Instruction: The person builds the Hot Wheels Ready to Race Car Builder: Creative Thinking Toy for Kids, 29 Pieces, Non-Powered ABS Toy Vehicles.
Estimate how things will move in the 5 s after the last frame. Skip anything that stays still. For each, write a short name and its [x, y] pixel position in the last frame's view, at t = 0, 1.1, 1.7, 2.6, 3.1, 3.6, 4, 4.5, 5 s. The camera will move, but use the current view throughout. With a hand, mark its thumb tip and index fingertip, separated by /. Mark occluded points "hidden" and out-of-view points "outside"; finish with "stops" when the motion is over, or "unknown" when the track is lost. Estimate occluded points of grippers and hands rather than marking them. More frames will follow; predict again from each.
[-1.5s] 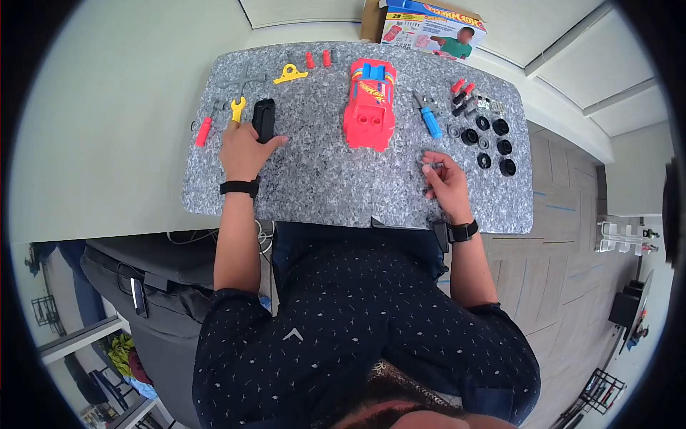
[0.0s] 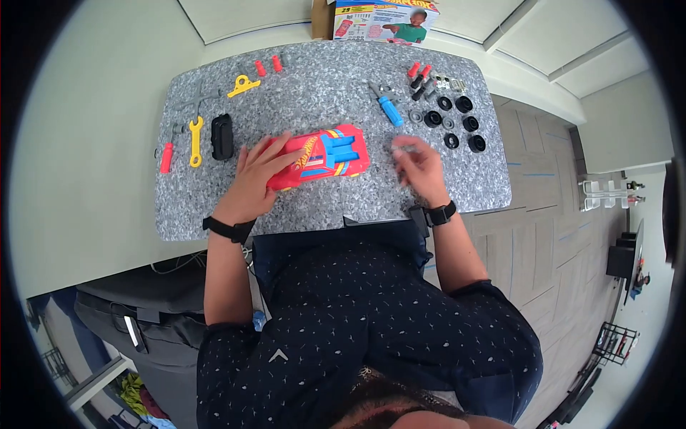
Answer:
red toy car body: [314, 157] [352, 170] [352, 172] [330, 179] [330, 176] [326, 179] stops
small black wheel: [432, 118] [327, 191] [320, 188] [380, 158] [373, 157] stops
gray hubcap ring: [448, 123] [448, 123] [448, 123] [448, 123] [448, 123] [449, 123] [434, 146] [400, 155] [381, 168]
left hand: [266, 190]/[298, 150] [316, 186]/[317, 167] [322, 207]/[315, 168] [305, 205]/[296, 163] [374, 191]/[374, 140] [378, 185]/[364, 153] [369, 184]/[361, 153] stops
right hand: [396, 154]/[399, 140] [332, 210]/[332, 185] [327, 207]/[318, 176] [380, 182]/[375, 153] [394, 174]/[398, 138] [440, 132]/[444, 118] [431, 131]/[421, 122] [402, 153]/[392, 140] [382, 165]/[380, 153]

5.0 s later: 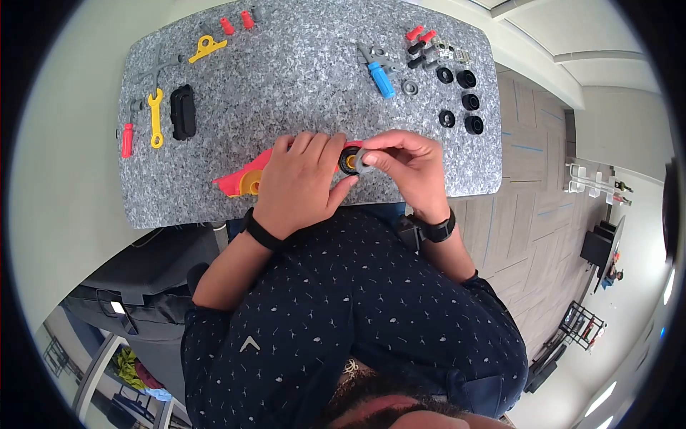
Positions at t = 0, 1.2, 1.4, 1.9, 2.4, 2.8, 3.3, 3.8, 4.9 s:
gray screw: [430, 64] [430, 64] [430, 64] [430, 64] [432, 63] [414, 115] [357, 163] stops
blue-handled screwdriver: [379, 77] [379, 77] [379, 77] [379, 77] [379, 77] [379, 77] [379, 77] [379, 80] [397, 166]
left hand: [349, 179]/[342, 139] [345, 181]/[343, 140] [350, 182]/[341, 139] [351, 181]/[341, 139] [350, 181]/[342, 140] [349, 181]/[342, 139] [348, 180]/[342, 140] [358, 188]/[340, 138] [369, 187]/[367, 141]
right hand: [366, 156]/[364, 142] [344, 179]/[358, 153] [385, 129]/[399, 109] [467, 119]/[482, 109] [427, 84]/[429, 63] [414, 122]/[409, 113] [353, 174]/[357, 151] [377, 98]/[387, 82] [407, 182]/[398, 152]

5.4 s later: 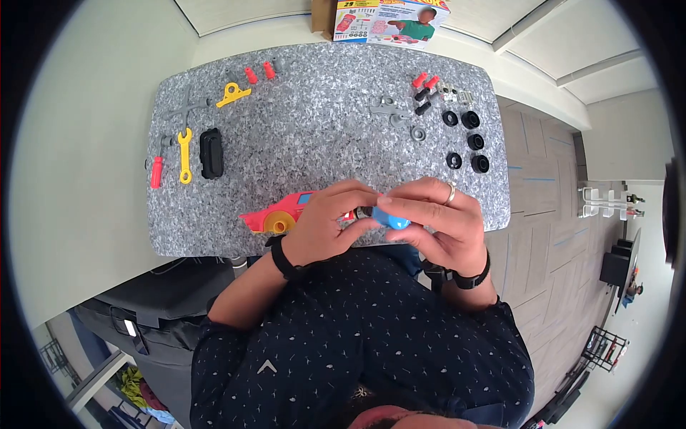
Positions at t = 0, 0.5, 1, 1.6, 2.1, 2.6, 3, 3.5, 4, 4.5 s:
red toy car body: [309, 209] [309, 210] [311, 211] [322, 209] [322, 209] [323, 211] [326, 211] [324, 210] [324, 210] [336, 216]
small black wheel: [362, 212] [361, 212] [361, 214] hidden hidden hidden [373, 215] [372, 215] [377, 218] [383, 221]
blue-handled screwdriver: [388, 217] [390, 220] [393, 215] [387, 245] [395, 234] [396, 222] [399, 218] [403, 223] [391, 223] [432, 210]
left hand: [377, 222]/[378, 204] [370, 221]/[377, 203] [376, 233]/[379, 204] [399, 249]/[398, 221] [395, 262]/[397, 221] [383, 225]/[390, 210] [380, 227]/[387, 206] [377, 227]/[386, 207] [379, 231]/[387, 210] [391, 229]/[383, 208]
right hand: [387, 245]/[382, 203] [373, 243]/[379, 205] [370, 240]/[368, 215] [409, 224]/[371, 185] [403, 230]/[373, 198] [391, 248]/[396, 208] [384, 237]/[386, 202] [385, 241]/[395, 208] [376, 253]/[384, 211] [412, 225]/[432, 186]

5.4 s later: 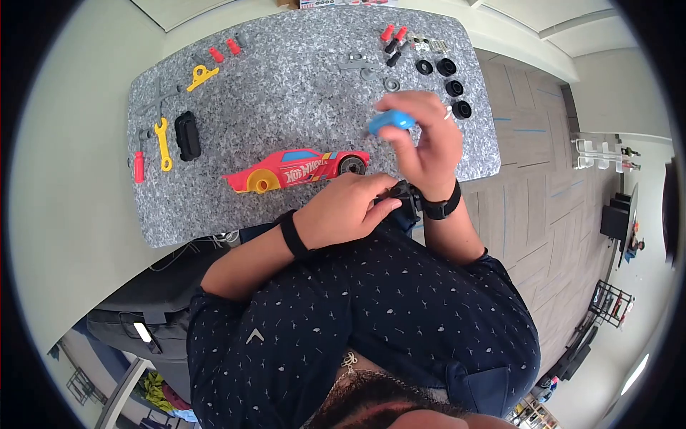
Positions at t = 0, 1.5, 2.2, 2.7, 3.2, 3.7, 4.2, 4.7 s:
red toy car body: [299, 169] [338, 153] [333, 156] [338, 151] [331, 156] [326, 159] stops
blue-handled screwdriver: [389, 122] [458, 121] [456, 118] [440, 113] [435, 120] [320, 166] [327, 169] [323, 177]
large black wheel: [462, 109] [436, 105] [297, 176] [304, 170] [303, 175] stops
black hubcap ring: [429, 103] [429, 103] [429, 103] [430, 111] [409, 116] [298, 175] stops
left hand: [393, 209]/[397, 185] [318, 194]/[303, 141] [307, 190]/[308, 156] [310, 192]/[314, 152] [310, 196]/[304, 151] [310, 197]/[298, 147] [310, 195]/[301, 151] [311, 194]/[303, 148]
right hand: [374, 129]/[386, 97] [425, 120]/[439, 95] [428, 109]/[435, 95] [424, 118]/[433, 100] [410, 121]/[411, 106] [305, 177]/[298, 157] [311, 193]/[308, 163] [312, 190]/[303, 172]

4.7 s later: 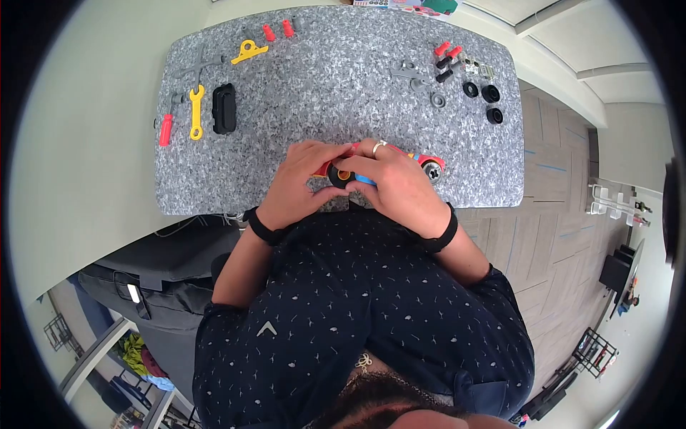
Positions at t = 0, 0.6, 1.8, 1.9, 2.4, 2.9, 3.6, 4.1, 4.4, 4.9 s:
blue-handled screwdriver: [364, 179] [408, 164] [374, 169] [373, 171] [382, 157] [354, 159] [350, 171] [353, 173] [352, 169] [361, 178]
black screw: [444, 75] [444, 75] [348, 172] [346, 174] stops
left hand: [347, 193]/[350, 146] [350, 189]/[351, 152] [350, 196]/[353, 145] [349, 194]/[351, 145] [353, 187]/[345, 155] [349, 181]/[349, 157] [345, 181]/[349, 162] [346, 183]/[354, 161] stops
right hand: [350, 189]/[346, 170] [381, 171]/[385, 135] [348, 177]/[341, 167] [346, 178]/[340, 169] [388, 167]/[368, 144] [351, 196]/[335, 167] [345, 205]/[331, 171] [347, 189]/[337, 161] [346, 205]/[337, 172] [353, 206]/[342, 171]

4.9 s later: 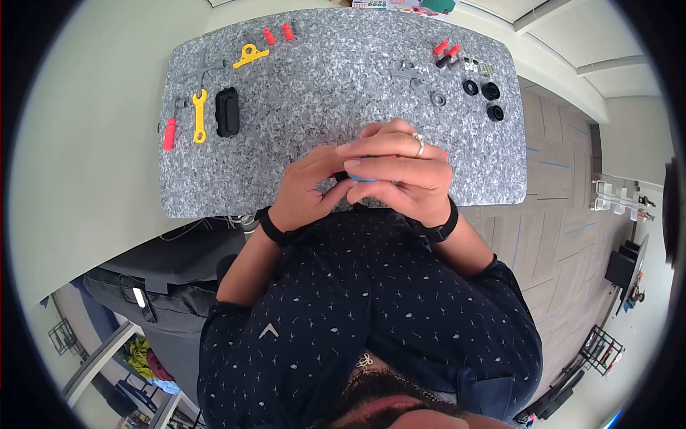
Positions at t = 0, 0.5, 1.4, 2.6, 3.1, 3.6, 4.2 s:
red toy car body: hidden hidden hidden [382, 164] [399, 125] [391, 143] [391, 152]
blue-handled screwdriver: [362, 175] [361, 168] [362, 169] [474, 161] [455, 171] [464, 156] [506, 133]
left hand: [348, 182]/[356, 159] [350, 183]/[355, 163] [361, 187]/[357, 165] [404, 173]/[424, 142] [400, 156]/[389, 106] [353, 163]/[350, 135] [352, 175]/[356, 148]
right hand: [355, 203]/[343, 168] [354, 201]/[336, 174] [356, 190]/[352, 166] [461, 152]/[462, 140] [438, 174]/[442, 137] [435, 158]/[443, 132] [490, 129]/[504, 110]

